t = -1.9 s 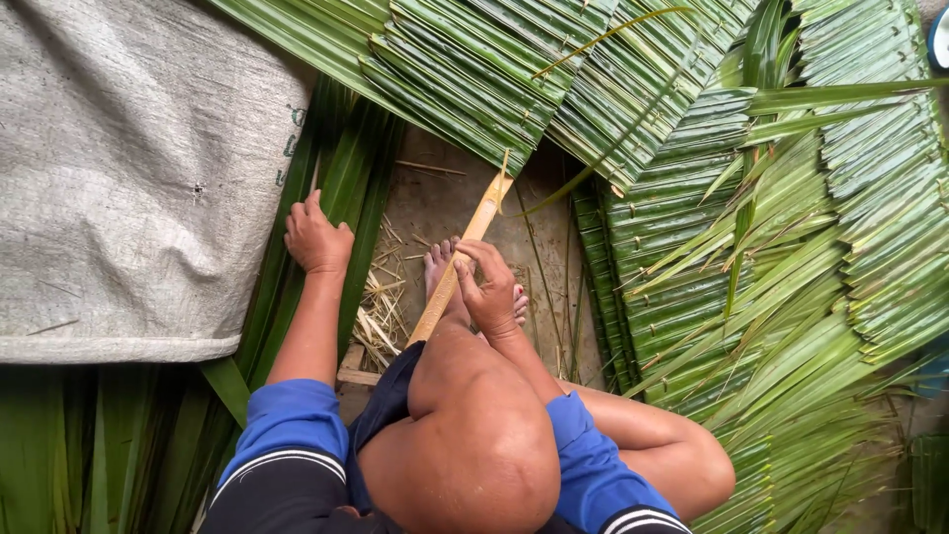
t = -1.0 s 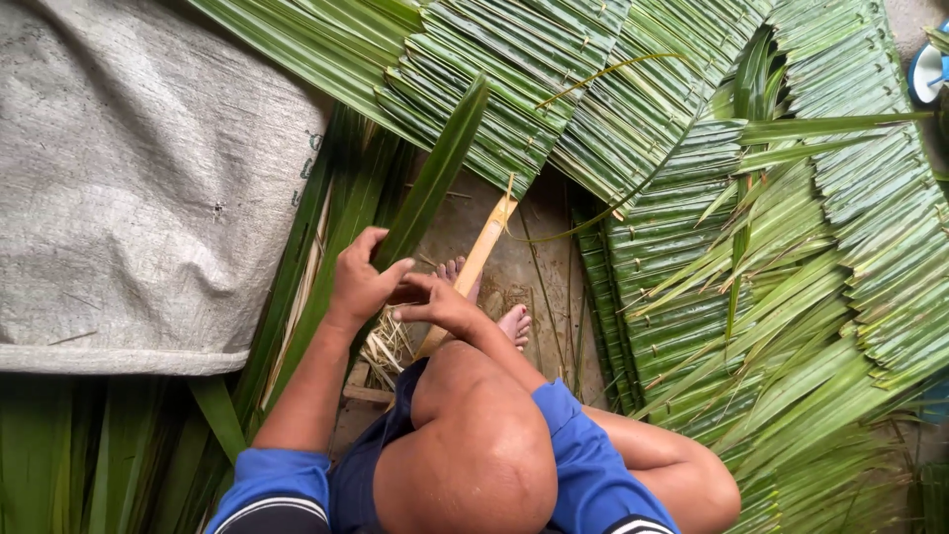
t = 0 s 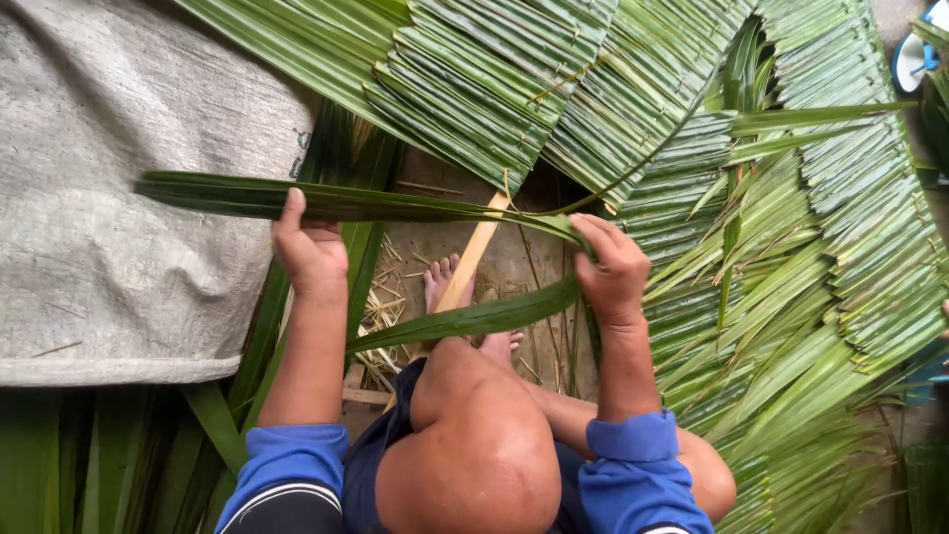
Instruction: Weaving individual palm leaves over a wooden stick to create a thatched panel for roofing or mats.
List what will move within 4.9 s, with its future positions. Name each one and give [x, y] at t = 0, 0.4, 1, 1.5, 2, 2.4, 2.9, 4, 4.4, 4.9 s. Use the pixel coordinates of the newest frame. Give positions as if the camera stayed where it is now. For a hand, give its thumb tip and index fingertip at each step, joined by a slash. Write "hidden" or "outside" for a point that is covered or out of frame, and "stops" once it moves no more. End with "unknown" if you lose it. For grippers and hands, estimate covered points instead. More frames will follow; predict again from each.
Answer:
long green palm leaves: [497, 217] [455, 249] [471, 272] [488, 265] [485, 268] [484, 270] [516, 258] [532, 240] stops
left hand: [294, 195]/[286, 198] [328, 212]/[316, 215] [434, 232]/[408, 222] [445, 236]/[428, 225] [448, 232]/[440, 234] [442, 230]/[435, 234] [424, 199]/[419, 206] [424, 186]/[416, 189] [424, 188]/[414, 191] [443, 199]/[432, 205]
right hand: [575, 241]/[570, 224] [687, 309]/[679, 283] [496, 286]/[494, 274] [518, 275]/[526, 261] [509, 277]/[518, 264] [509, 283]/[518, 270] [531, 274]/[534, 242] [534, 237]/[534, 211] [532, 244]/[530, 218] [533, 243]/[532, 219]

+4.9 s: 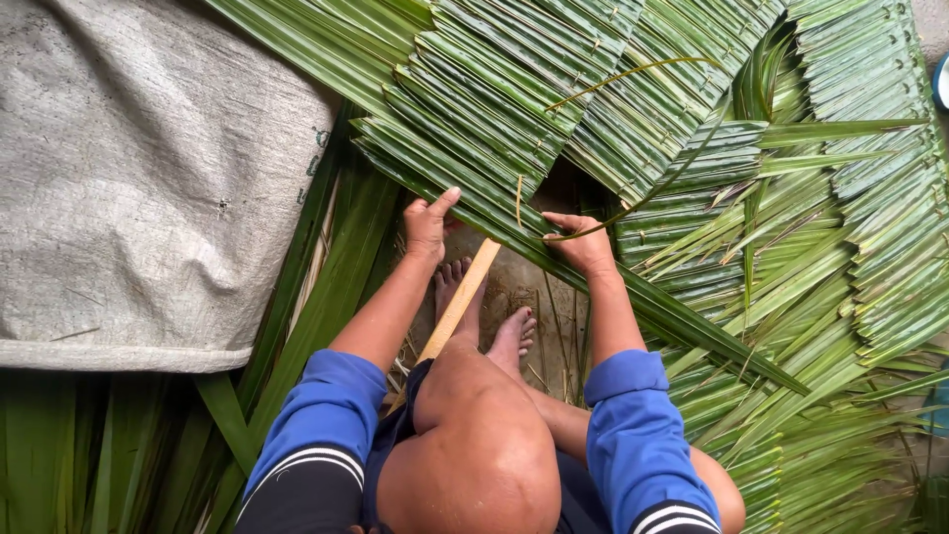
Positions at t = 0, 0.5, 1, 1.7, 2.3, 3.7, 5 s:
long green palm leaves: [541, 242] [543, 241] [537, 236] [555, 244] [502, 217] [381, 152] [355, 138]
left hand: [453, 193]/[443, 198] [490, 209]/[478, 218] [490, 213]/[475, 225] [488, 207]/[473, 224] [490, 204]/[476, 222] [450, 172]/[413, 165] [398, 156]/[380, 154]
right hand: [544, 242]/[545, 217] [546, 237]/[546, 211] [550, 235]/[544, 215] [512, 215]/[518, 226] [504, 203]/[507, 213] [510, 201]/[513, 203] [507, 206]/[511, 207]

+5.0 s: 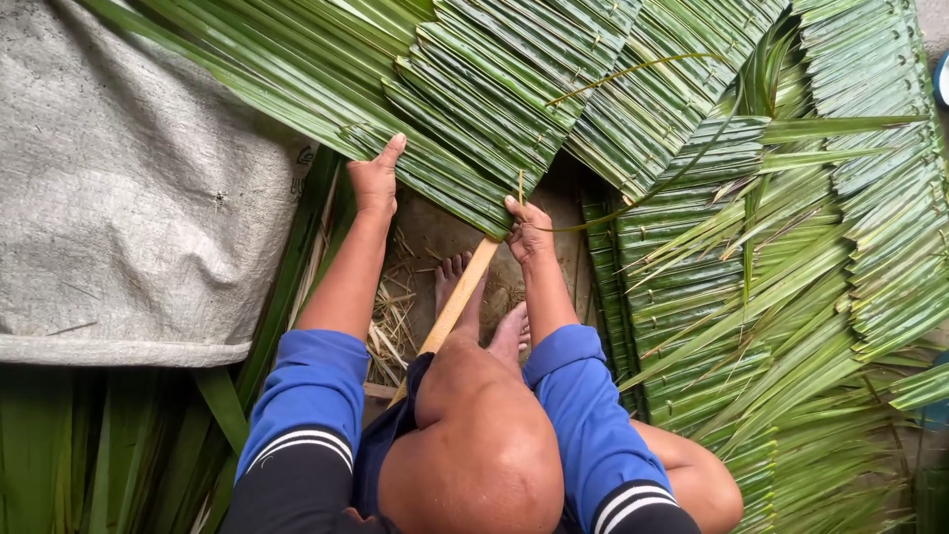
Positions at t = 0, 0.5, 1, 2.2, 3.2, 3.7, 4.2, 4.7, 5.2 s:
long green palm leaves: [356, 131] [344, 169] [330, 208] [325, 180] [307, 183] [304, 170] [302, 159] [309, 137] [321, 90]
thatched palm panel on a wooden stick: [495, 86] [495, 86] [495, 86] [495, 86] [495, 86] [495, 86] [463, 41] [457, 26] [458, 28]
left hand: [399, 149]/[381, 146] [390, 165]/[384, 182] [381, 185]/[377, 208] [378, 172]/[378, 197] [361, 154]/[359, 177] [360, 153]/[352, 168] [363, 137]/[359, 156] [370, 128]/[366, 147] [369, 96]/[370, 115]
right hand: [509, 201]/[513, 201] [511, 199]/[511, 208] [514, 211]/[509, 205] [519, 176]/[531, 193] [510, 189]/[506, 179] [513, 183]/[512, 178] [464, 224]/[467, 223] stops

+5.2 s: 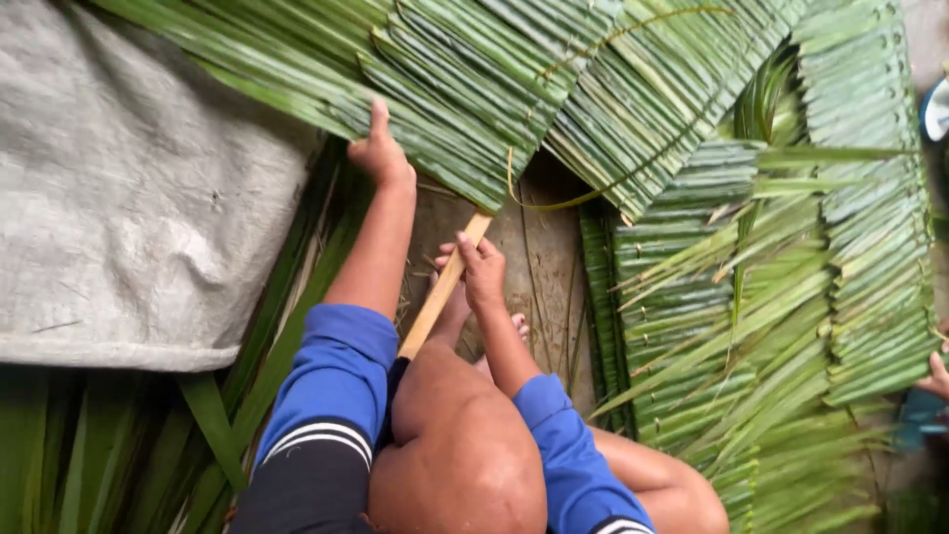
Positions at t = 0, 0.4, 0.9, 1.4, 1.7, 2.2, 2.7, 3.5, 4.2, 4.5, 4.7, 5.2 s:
long green palm leaves: [326, 101] [327, 126] [342, 119] [353, 101] [355, 103] [365, 98] [386, 104] stops
thatched palm panel on a wooden stick: [474, 62] [484, 65] [490, 82] [495, 54] [481, 54] [490, 70] [504, 77] [513, 70] [505, 73] stops
thin yellow-green stitching strip: [694, 116] [694, 116] [694, 116] [694, 116] [694, 116] [694, 116] [694, 116] [705, 163] [652, 197] [602, 274] [579, 285] [562, 246]
left hand: [374, 109]/[374, 127] [381, 120]/[378, 141] [391, 119]/[385, 136] [447, 132]/[430, 151] [474, 139]/[453, 144] [491, 144]/[462, 155] [495, 154]/[476, 173] [507, 162]/[489, 188] [506, 168]/[487, 181] stops
right hand: [463, 239]/[461, 239] [470, 240]/[467, 238] [477, 241]/[474, 239] [537, 170]/[535, 171] [514, 155]/[526, 152] [518, 168]/[528, 169] [523, 161]/[530, 172] [586, 118]/[590, 104] [577, 143]/[575, 143] [541, 177]/[538, 173] [535, 176]/[533, 176] [526, 176]/[526, 180]

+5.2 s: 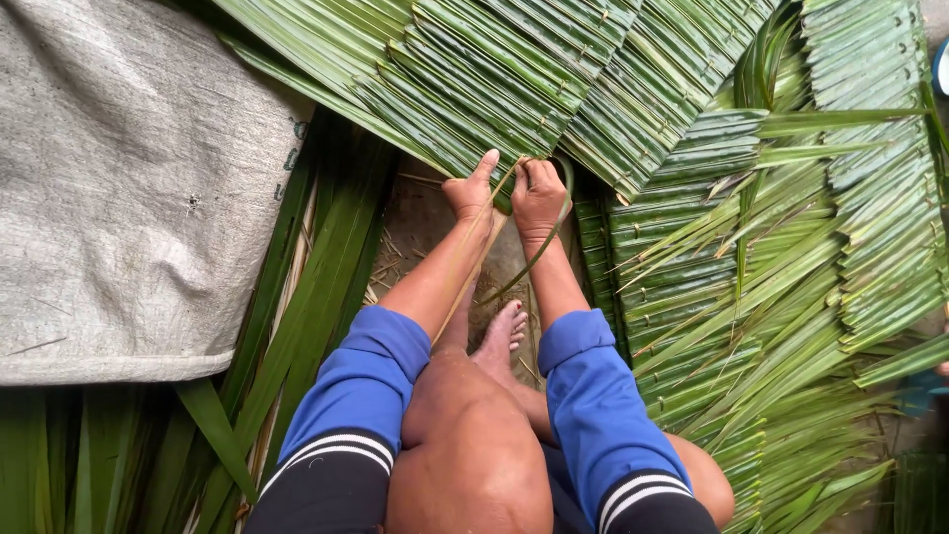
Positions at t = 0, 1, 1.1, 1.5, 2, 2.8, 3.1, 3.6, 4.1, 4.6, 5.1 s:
thin yellow-green stitching strip: [546, 246] [495, 209] [504, 206] [514, 178] [505, 171] [519, 165] [518, 165] [517, 163] [512, 159] [507, 167] [515, 165]
left hand: [493, 159]/[477, 172] [496, 155]/[479, 167] [493, 157]/[478, 169] [498, 137]/[485, 162] [496, 132]/[481, 152] [496, 139]/[483, 157] [498, 138]/[486, 162] [495, 140]/[482, 166] [496, 133]/[482, 159] [499, 145]/[483, 165] [499, 153]/[482, 167]
right hand: [518, 167]/[519, 171] [518, 166]/[524, 171] [521, 166]/[525, 169] [524, 169]/[525, 160] [504, 206]/[517, 186] [512, 192]/[512, 188] [508, 189]/[508, 188] [503, 194]/[507, 190] [497, 191]/[501, 187] [504, 189]/[510, 185] [506, 192]/[510, 187]

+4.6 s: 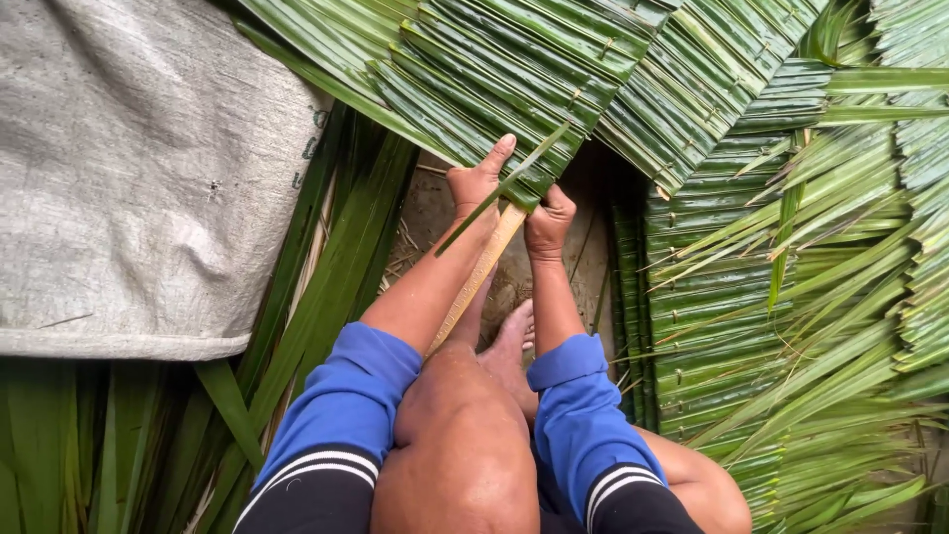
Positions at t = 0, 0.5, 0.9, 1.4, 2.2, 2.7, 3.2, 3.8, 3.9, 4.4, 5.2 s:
thin yellow-green stitching strip: [513, 178] [523, 175] [589, 178] [604, 182] [578, 167] [575, 155] [555, 142] [561, 155] [566, 148] [575, 141] [592, 154]
left hand: [514, 143]/[497, 163] [515, 151]/[497, 164] [506, 157]/[486, 162] [505, 157]/[488, 167] [507, 163]/[494, 170] [518, 167]/[502, 167] [521, 152]/[507, 158] [521, 149]/[509, 161] [524, 148]/[509, 159] [530, 160]/[515, 168] [529, 162]/[513, 170]
right hand: [519, 188]/[525, 184] [520, 192]/[525, 186] [524, 189]/[526, 185] [520, 210]/[521, 209] [574, 130]/[578, 114] [551, 120]/[549, 116] [554, 149]/[560, 130] [521, 181]/[521, 183] [523, 193]/[523, 197] [525, 181]/[524, 179] [520, 187]/[522, 186]

